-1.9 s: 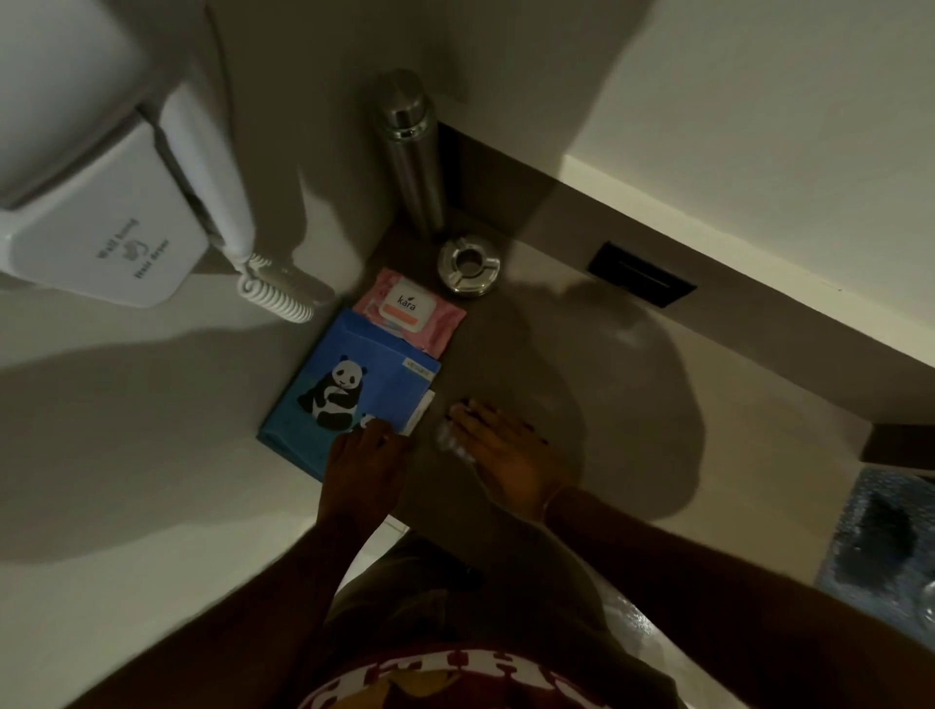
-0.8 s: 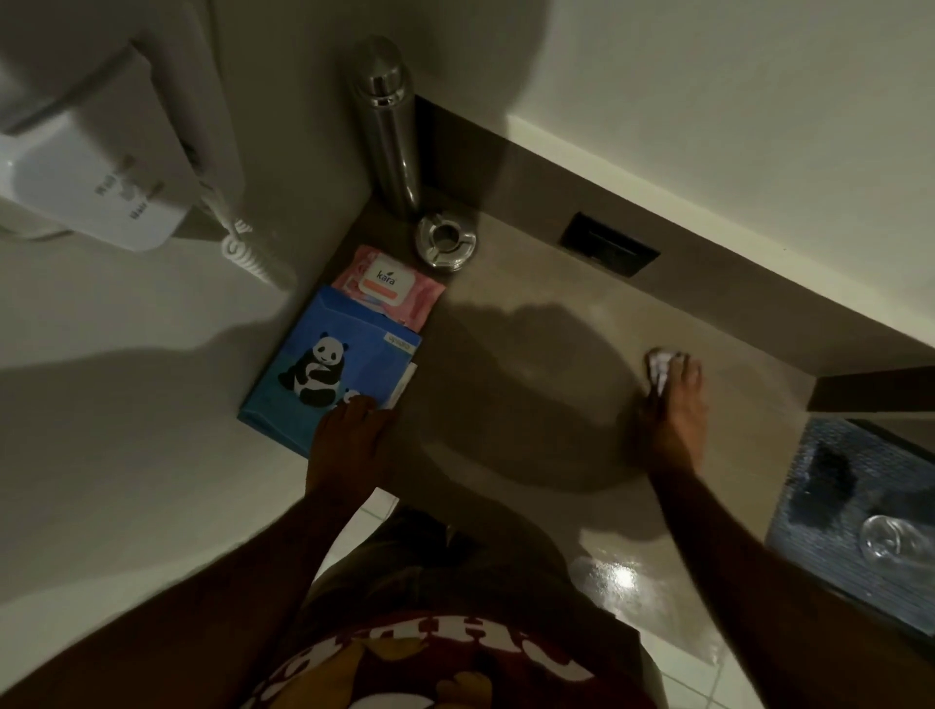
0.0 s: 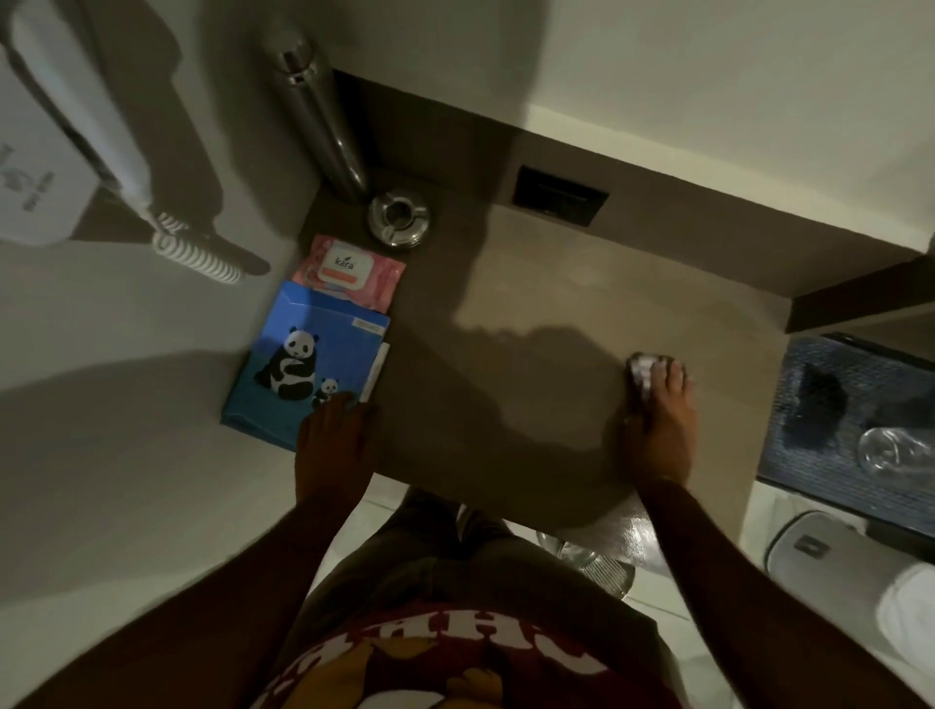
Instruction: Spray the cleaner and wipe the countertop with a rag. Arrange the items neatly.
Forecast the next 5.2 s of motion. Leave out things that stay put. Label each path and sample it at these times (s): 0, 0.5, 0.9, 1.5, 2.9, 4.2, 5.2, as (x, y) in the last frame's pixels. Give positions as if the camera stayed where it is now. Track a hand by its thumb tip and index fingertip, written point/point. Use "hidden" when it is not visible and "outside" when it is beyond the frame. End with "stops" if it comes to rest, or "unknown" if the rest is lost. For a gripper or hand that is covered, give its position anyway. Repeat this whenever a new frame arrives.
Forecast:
checkered rag: (646, 373) (381, 418) (394, 370) (584, 433) (724, 414) (824, 429) (824, 429)
white marker with blue cap: (374, 374) (368, 383) (342, 380) (383, 377) (402, 362) (381, 375) (571, 353)
left hand: (367, 434)/(362, 412) (345, 425)/(350, 411) (333, 429)/(331, 409) (368, 423)/(373, 407) (451, 402)/(441, 381) (379, 401)/(371, 394) unknown
right hand: (633, 411)/(648, 369) (405, 442)/(377, 398) (413, 394)/(385, 358) (599, 477)/(596, 428) (728, 454)/(741, 407) (646, 388)/(644, 367) (548, 379)/(555, 375)

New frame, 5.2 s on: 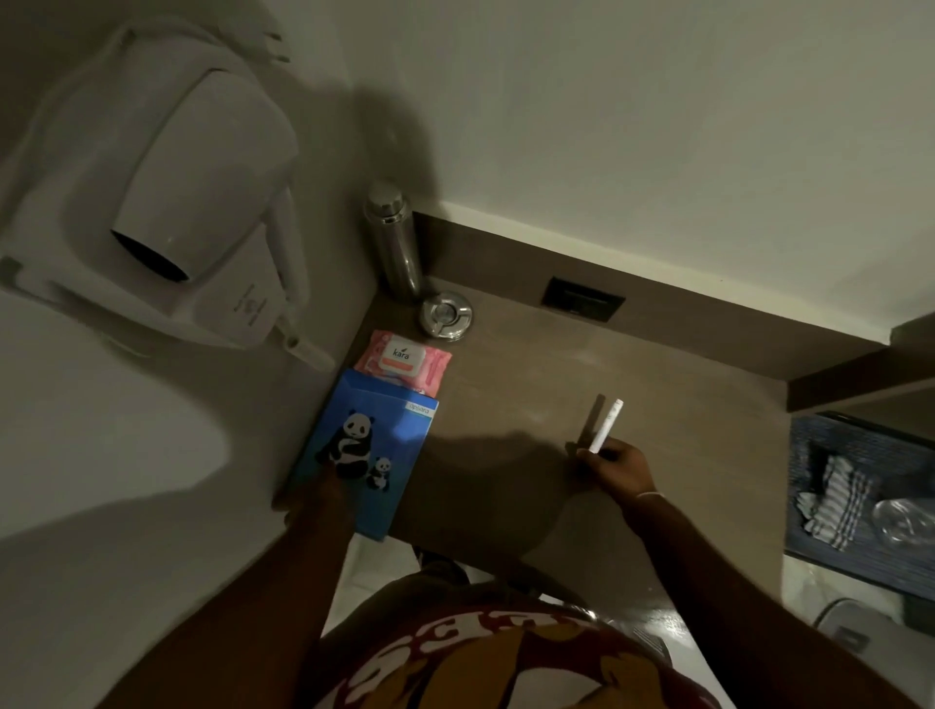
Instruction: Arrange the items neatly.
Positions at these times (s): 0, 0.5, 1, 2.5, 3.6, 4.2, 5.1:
white marker with blue cap: (603, 431) (659, 391) (659, 393) (626, 388) (621, 394) stops
blue panda notebook: hidden hidden (445, 406) (547, 382) stops
pink wet wipes pack: (403, 361) (403, 361) hidden (404, 358) (430, 389) (572, 442) (521, 491)
right hand: (584, 455)/(590, 451) (640, 411)/(653, 407) (671, 425)/(676, 425) (616, 425)/(613, 419) (553, 438)/(550, 429) (584, 453)/(576, 469) (562, 489)/(558, 493)

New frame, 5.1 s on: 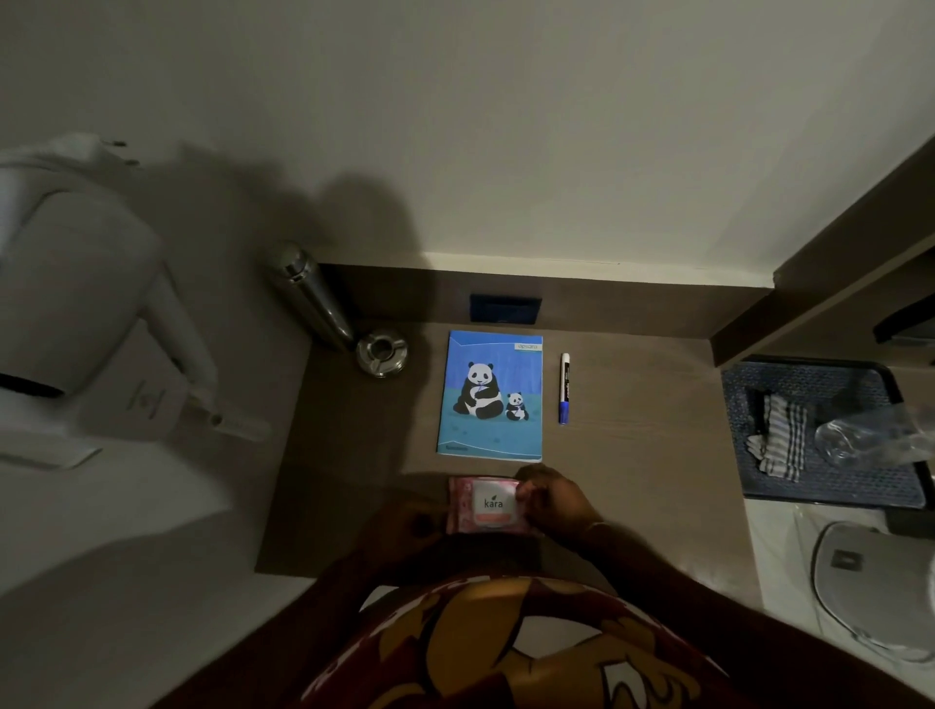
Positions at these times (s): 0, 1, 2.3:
round steel ashtray: (381, 352) (393, 348) (652, 380)
steel flask: (317, 297) (317, 297) (297, 289)
left hand: (447, 532)/(454, 527) (387, 347)/(383, 357) (357, 315)/(334, 307)
right hand: (523, 492)/(522, 497) (590, 485)/(581, 451) (672, 400)/(671, 398)

